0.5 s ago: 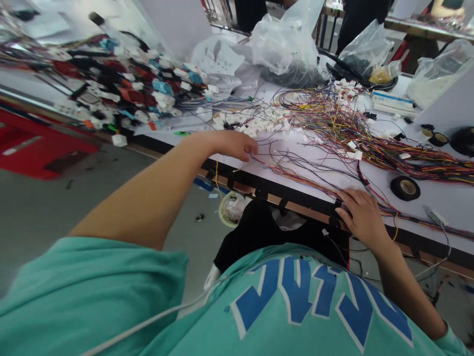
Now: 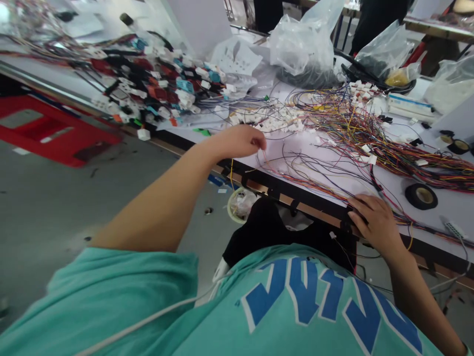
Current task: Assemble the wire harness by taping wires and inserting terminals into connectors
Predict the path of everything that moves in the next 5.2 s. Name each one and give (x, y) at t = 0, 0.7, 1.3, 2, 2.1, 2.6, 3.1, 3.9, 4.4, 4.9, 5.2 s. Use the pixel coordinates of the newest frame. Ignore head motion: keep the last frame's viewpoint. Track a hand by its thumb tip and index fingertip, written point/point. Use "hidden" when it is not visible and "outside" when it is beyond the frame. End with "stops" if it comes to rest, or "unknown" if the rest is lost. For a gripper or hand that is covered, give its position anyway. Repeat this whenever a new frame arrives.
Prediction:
multicolored wire harness with white connectors: (337, 196) (339, 197) (338, 199) (332, 198) (333, 198) (334, 200) (343, 201) (351, 205) (365, 215) (356, 213) (339, 207)
left hand: (252, 148)/(262, 151) (282, 164)/(281, 169) (267, 169)/(270, 167) (248, 176)/(251, 181) (247, 176)/(250, 181) (246, 171)/(246, 174) (251, 170)/(249, 171) (250, 166)/(249, 167) (324, 250)/(326, 239) (335, 244)/(330, 237) (316, 213)/(307, 206)
right hand: (350, 212)/(346, 202) (351, 212)/(346, 202) (351, 212)/(346, 205) (334, 207)/(334, 190) (341, 200)/(345, 182) (342, 201)/(347, 186) (351, 205)/(347, 194) (418, 170)/(413, 175) (448, 177)/(445, 189) (359, 220)/(357, 227) (330, 213)/(326, 213)

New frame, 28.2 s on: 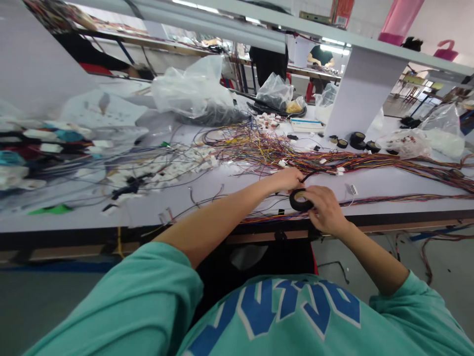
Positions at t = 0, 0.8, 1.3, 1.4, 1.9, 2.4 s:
black tape roll: (301, 200) (307, 185) (306, 190) (305, 191) (325, 181) (342, 171)
multicolored wire harness with white connectors: (304, 183) (302, 195) (294, 195) (294, 195) (297, 198) (293, 192)
right hand: (309, 207)/(299, 196) (305, 194)/(301, 188) (301, 187)/(302, 188) (301, 187)/(302, 189) (328, 149)/(327, 150) (346, 171)/(345, 161)

